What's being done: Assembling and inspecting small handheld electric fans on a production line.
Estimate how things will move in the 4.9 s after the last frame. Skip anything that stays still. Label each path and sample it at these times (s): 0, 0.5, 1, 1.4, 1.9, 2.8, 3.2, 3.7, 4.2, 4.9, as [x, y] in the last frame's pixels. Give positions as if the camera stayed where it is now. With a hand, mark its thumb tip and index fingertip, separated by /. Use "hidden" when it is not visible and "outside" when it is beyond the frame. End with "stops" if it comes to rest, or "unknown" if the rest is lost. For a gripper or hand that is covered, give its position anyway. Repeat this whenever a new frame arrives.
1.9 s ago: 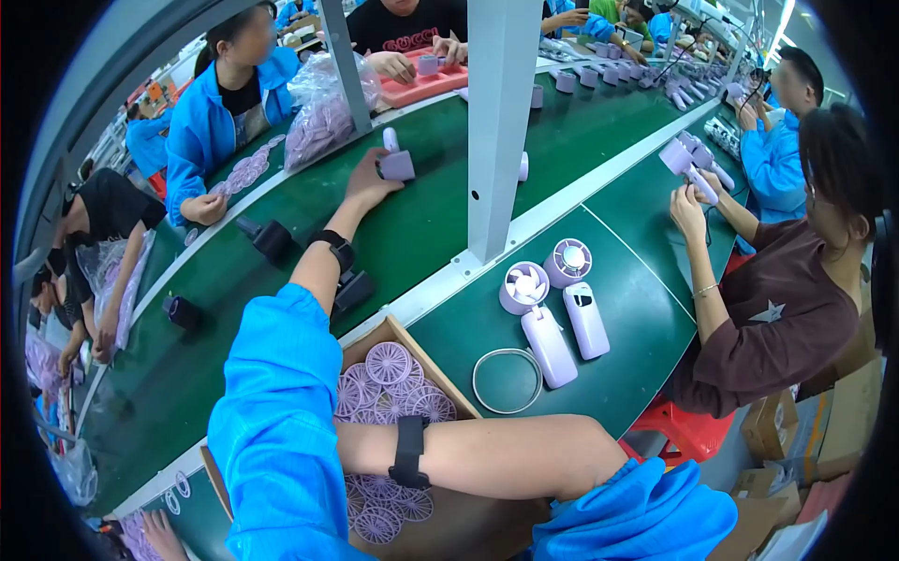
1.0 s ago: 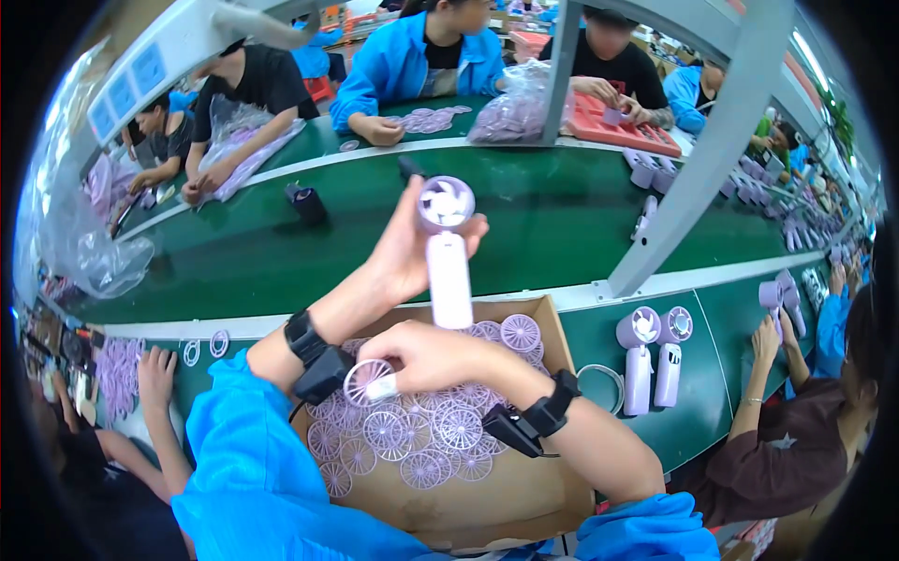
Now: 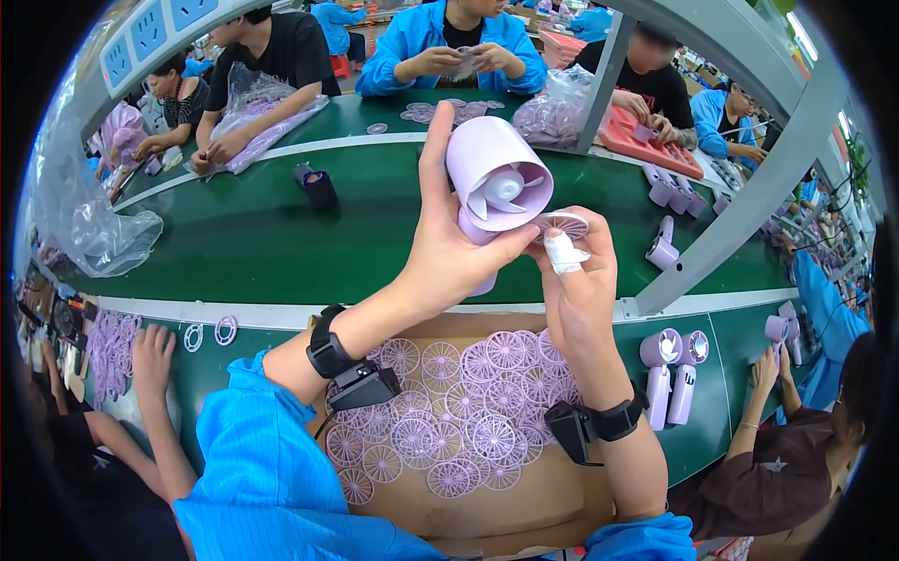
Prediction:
lilac handheld fan: [490, 208] [477, 204] [516, 248] [515, 249] [533, 265] [456, 231] [437, 196] stops
round lilac fan grille: [559, 226] [537, 232] [543, 221] [543, 225] [534, 212] hidden hidden hidden hidden hidden
left hand: [528, 225]/[435, 105] [517, 218]/[457, 107] [531, 258]/[518, 165] [530, 259]/[514, 165] [539, 266]/[534, 184] [461, 206]/[450, 191] [507, 297]/[507, 298] [503, 305]/[505, 306] [498, 305]/[501, 305] [497, 308]/[489, 303]
right hand: [552, 237]/[555, 211] [575, 232]/[525, 209] [525, 247]/[544, 209] [524, 254]/[541, 210] [536, 238]/[542, 202] [569, 193]/[552, 185] [782, 210]/[798, 201] [753, 173]/[769, 183] [749, 177]/[762, 191] [740, 185]/[757, 194]

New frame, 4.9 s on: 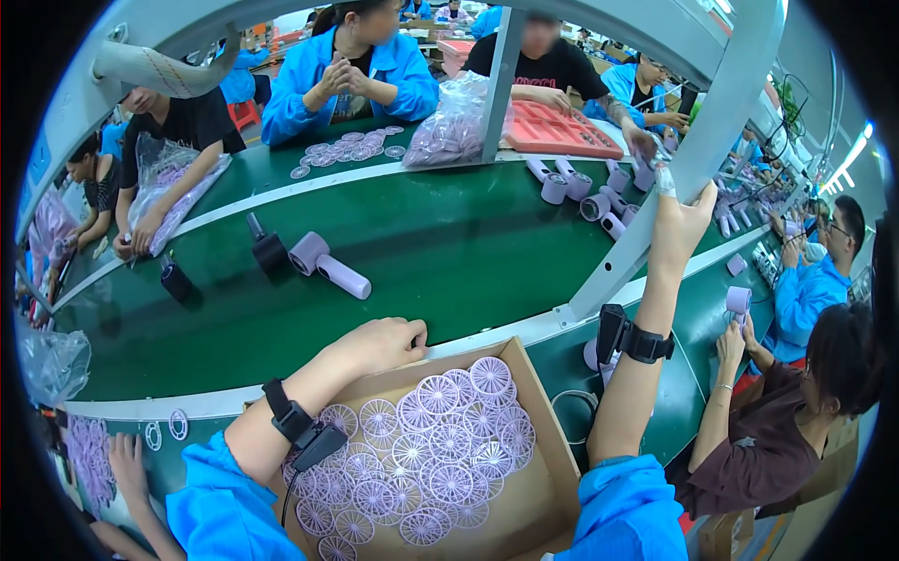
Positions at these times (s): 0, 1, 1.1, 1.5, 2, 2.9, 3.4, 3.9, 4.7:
lilac handheld fan: hidden hidden hidden hidden [556, 239] [513, 242] [386, 267] [367, 259] [351, 231]
left hand: [423, 352]/[416, 346] [426, 351]/[415, 345] [426, 351]/[415, 345] [435, 349]/[423, 344] [442, 354]/[432, 350] [442, 311]/[434, 307] [388, 232]/[388, 229] [376, 232]/[358, 222] [404, 236]/[324, 173]
right hand: [660, 166]/[681, 170] [666, 164]/[686, 167] [668, 163]/[687, 165] [658, 194]/[652, 178] [719, 211]/[713, 198] [517, 241]/[518, 234] [391, 442]/[387, 424] [375, 425]/[357, 413] [420, 227]/[420, 203]

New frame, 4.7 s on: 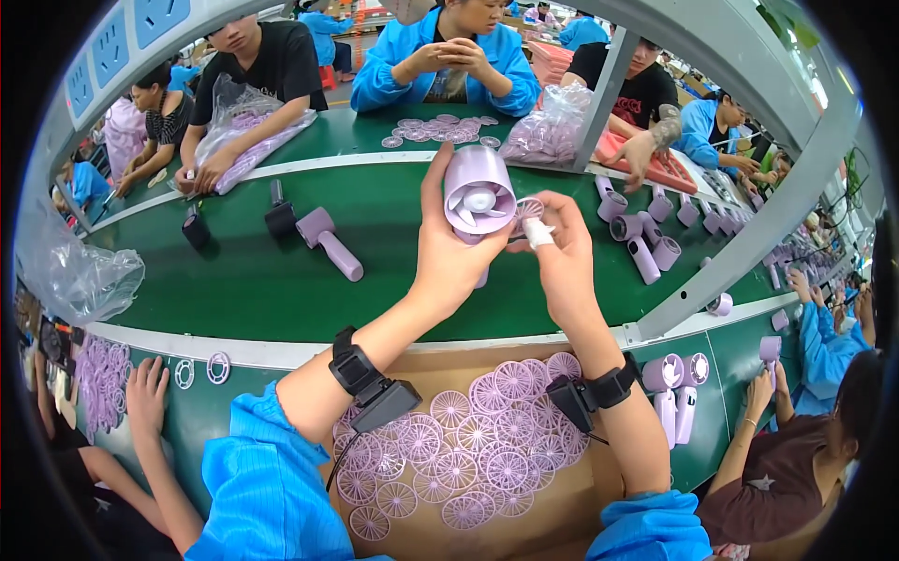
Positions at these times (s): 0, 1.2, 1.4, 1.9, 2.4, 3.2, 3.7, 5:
lilac handheld fan: [478, 210] [503, 236] [506, 240] [509, 245] [515, 244] [522, 245] [473, 227] [384, 262]
lilac handheld fan: [635, 245] [635, 245] [635, 245] [635, 245] [635, 245] [635, 245] [598, 237] [491, 233]
left hand: [511, 227]/[443, 147] [508, 246]/[489, 174] [515, 248]/[494, 179] [515, 251]/[495, 173] [533, 247]/[503, 172] [540, 237]/[528, 179] [496, 253]/[495, 212] [500, 221]/[471, 195]
right hand: [526, 222]/[528, 199] [510, 244]/[526, 203] [513, 243]/[528, 204] [519, 241]/[528, 203] [534, 223]/[527, 187] [549, 210]/[543, 184] [585, 234]/[585, 215] [454, 414]/[437, 404]

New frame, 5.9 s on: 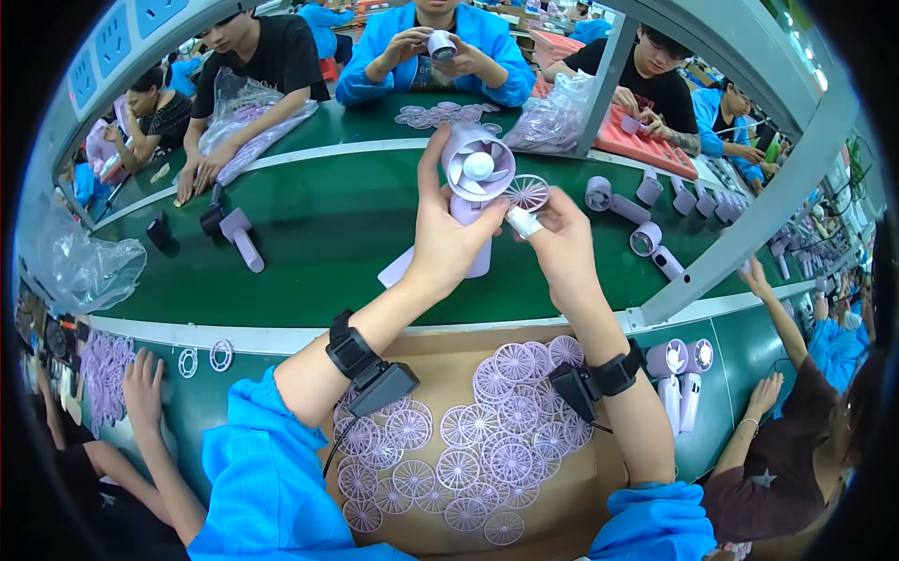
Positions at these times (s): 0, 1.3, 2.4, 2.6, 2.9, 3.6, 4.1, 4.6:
lilac handheld fan: [475, 199] [490, 224] [504, 239] [504, 244] [459, 237] hidden hidden hidden
lilac handheld fan: [656, 252] [656, 252] [656, 252] [656, 252] [623, 251] [470, 216] [453, 222] [474, 210]
round lilac fan grille: [527, 194] [504, 193] [526, 205] [529, 206] hidden hidden hidden hidden
round lilac fan grille: hidden hidden hidden hidden hidden hidden [426, 379] [529, 215]
left hand: [507, 205]/[445, 127] [504, 223]/[478, 151] [514, 215]/[521, 175] [522, 220]/[525, 174] [486, 237]/[485, 201] [510, 222]/[495, 190] [484, 208]/[440, 163] [513, 212]/[456, 119]
right hand: [509, 213]/[510, 196] [500, 230]/[503, 185] [536, 198]/[529, 170] [545, 191]/[529, 171] [615, 240]/[627, 228] [444, 402]/[424, 382] [438, 372]/[427, 367] [517, 220]/[515, 201]

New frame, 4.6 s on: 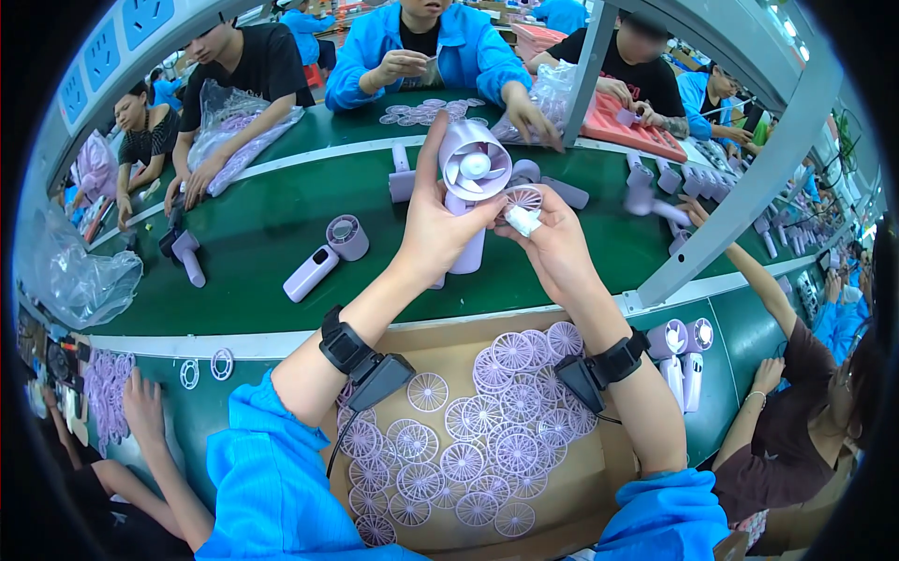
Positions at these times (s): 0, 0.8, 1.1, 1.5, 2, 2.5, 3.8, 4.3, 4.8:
lilac handheld fan: [471, 194] [460, 193] [467, 203] [492, 232] [492, 235] [500, 237] [422, 220] [410, 224] [392, 228]
lilac handheld fan: [650, 203] [650, 203] [650, 203] [650, 203] [650, 203] [650, 203] [581, 197] [455, 212] [473, 224]
round lilac fan grille: [521, 205] [519, 203] [515, 189] [504, 196] [506, 196] [519, 197] hidden hidden hidden
left hand: [505, 202]/[444, 115] [500, 204]/[444, 121] [493, 200]/[432, 134] [509, 226]/[474, 148] [518, 236]/[490, 162] [506, 205]/[508, 165] [476, 237]/[466, 209] [488, 207]/[493, 222] [499, 225]/[453, 187]
right hand: [510, 210]/[507, 192] [534, 201]/[509, 186] [524, 199]/[508, 178] [499, 226]/[500, 193] [505, 228]/[501, 200] [528, 195]/[519, 164] [590, 221]/[597, 196] [515, 281]/[507, 262] [527, 378]/[494, 357]

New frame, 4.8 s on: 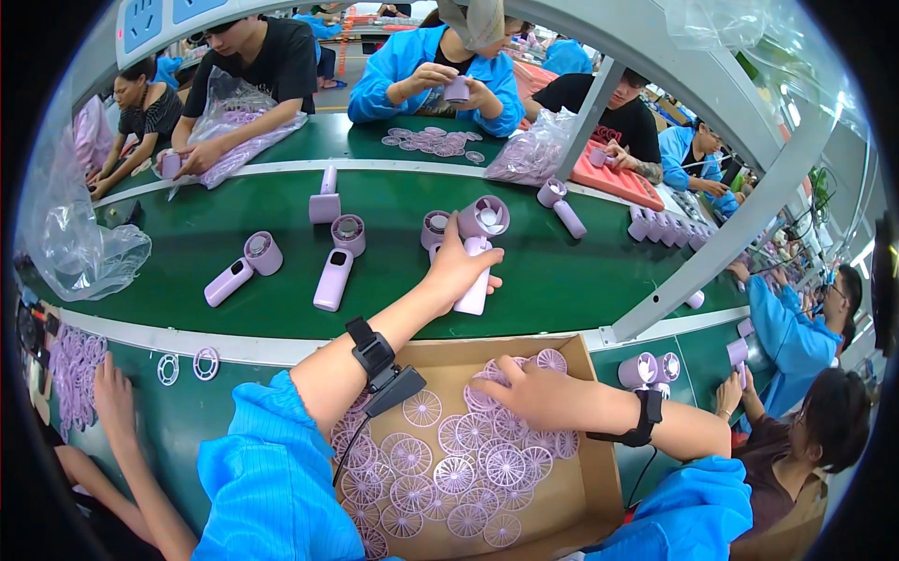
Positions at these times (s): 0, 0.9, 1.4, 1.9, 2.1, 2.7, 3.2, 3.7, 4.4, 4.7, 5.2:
lilac handheld fan: [478, 252] [479, 233] [498, 237] [492, 226] [485, 231] [503, 261] [505, 262] [522, 267] [441, 241] [431, 235] [431, 235]
lilac handheld fan: hidden hidden hidden hidden hidden [643, 254] [643, 254] [643, 254] [597, 247] [522, 212] [467, 247]
round lilac fan grille: hidden [464, 364] [526, 238] [524, 230] [525, 233] [519, 233] [520, 229] [530, 236] hidden hidden hidden
left hand: [502, 256]/[459, 216] [497, 237]/[456, 185] [513, 234]/[471, 170] [513, 229]/[456, 161] [504, 225]/[455, 166] [504, 265]/[495, 198] [513, 267]/[499, 200] [523, 241]/[522, 204] [479, 276]/[475, 257] [502, 241]/[505, 248] [496, 239]/[474, 213]
right hand: [517, 397]/[489, 376] [472, 358]/[468, 351] [526, 238]/[534, 225] [524, 252]/[533, 222] [516, 259]/[527, 221] [516, 260]/[527, 225] [525, 254]/[529, 223] [546, 230]/[536, 207] [597, 258]/[611, 256] [535, 246]/[537, 227] [437, 430]/[391, 419]

